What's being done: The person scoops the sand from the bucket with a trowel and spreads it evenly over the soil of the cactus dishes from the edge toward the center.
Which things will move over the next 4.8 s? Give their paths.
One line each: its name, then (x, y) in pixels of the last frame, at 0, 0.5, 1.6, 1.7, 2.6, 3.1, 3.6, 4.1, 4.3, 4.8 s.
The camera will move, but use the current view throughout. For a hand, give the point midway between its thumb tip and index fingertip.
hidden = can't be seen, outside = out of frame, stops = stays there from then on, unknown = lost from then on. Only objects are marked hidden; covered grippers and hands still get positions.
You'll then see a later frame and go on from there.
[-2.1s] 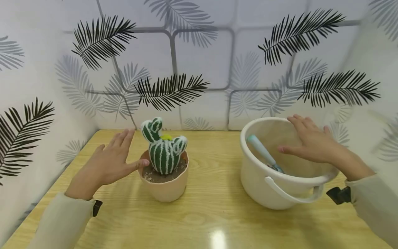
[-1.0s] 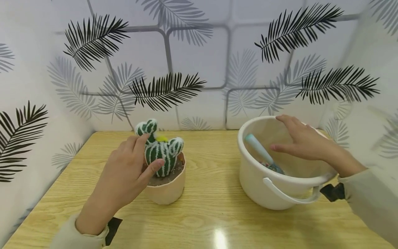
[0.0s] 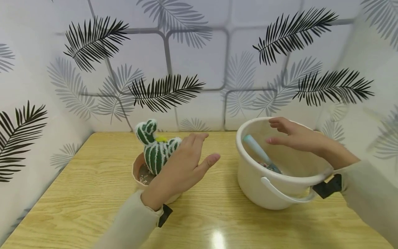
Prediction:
light blue trowel: (263, 156) (263, 156) (263, 156) (263, 156) (263, 156) (262, 158) (271, 155) (276, 152) (283, 152) (289, 153)
left hand: (213, 142) (228, 141) (243, 139) stops
right hand: (262, 130) (260, 133) (259, 136) (260, 137) (247, 135) (244, 147) (252, 139) (268, 134) (278, 136) (283, 135)

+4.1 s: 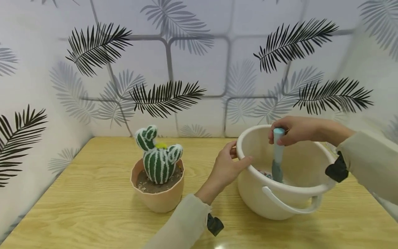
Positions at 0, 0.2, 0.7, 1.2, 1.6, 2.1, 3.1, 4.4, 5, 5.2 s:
light blue trowel: (277, 159) (284, 159) (290, 160) (293, 159) (292, 157) (291, 150) (284, 150) (280, 150) (276, 156) (276, 157)
right hand: (269, 141) (279, 143) (284, 142) (289, 137) (292, 137) (289, 132) (283, 129) (284, 128) (280, 133) unknown

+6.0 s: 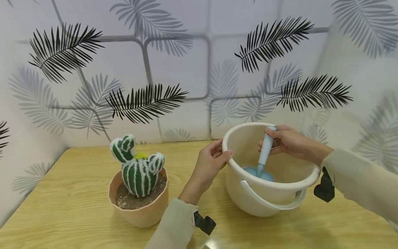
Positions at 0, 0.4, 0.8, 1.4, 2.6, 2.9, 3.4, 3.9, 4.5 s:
light blue trowel: (262, 161) (263, 159) (263, 158) (269, 152) (275, 143) (278, 142) (282, 138) (283, 136) (280, 137)
left hand: (228, 144) (228, 143) (229, 143) (230, 146) (232, 153) (231, 153) (217, 155) (207, 156) (193, 164)
right hand: (259, 132) (263, 129) (267, 128) (276, 125) (290, 118) (295, 118) (303, 116) (309, 116) unknown

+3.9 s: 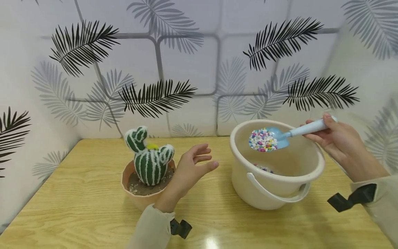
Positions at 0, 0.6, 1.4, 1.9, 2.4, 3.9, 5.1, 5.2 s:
light blue trowel: (288, 134) (284, 135) (280, 136) (267, 138) (254, 139) (225, 144) (208, 150) (207, 150)
left hand: (213, 150) (200, 157) (165, 163) (138, 158) (131, 158) (141, 171) stops

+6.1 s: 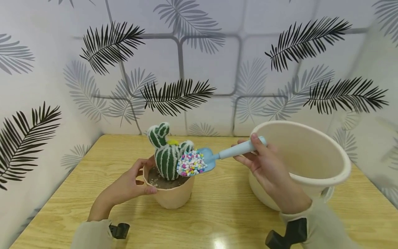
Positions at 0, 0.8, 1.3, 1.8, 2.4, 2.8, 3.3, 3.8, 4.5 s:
light blue trowel: (217, 156) (212, 162) (211, 165) (210, 168) (212, 166) (217, 161) (216, 157) stops
right hand: (248, 135) (244, 141) (241, 144) (240, 146) (243, 144) (245, 141) (241, 135) (240, 132) (237, 135)

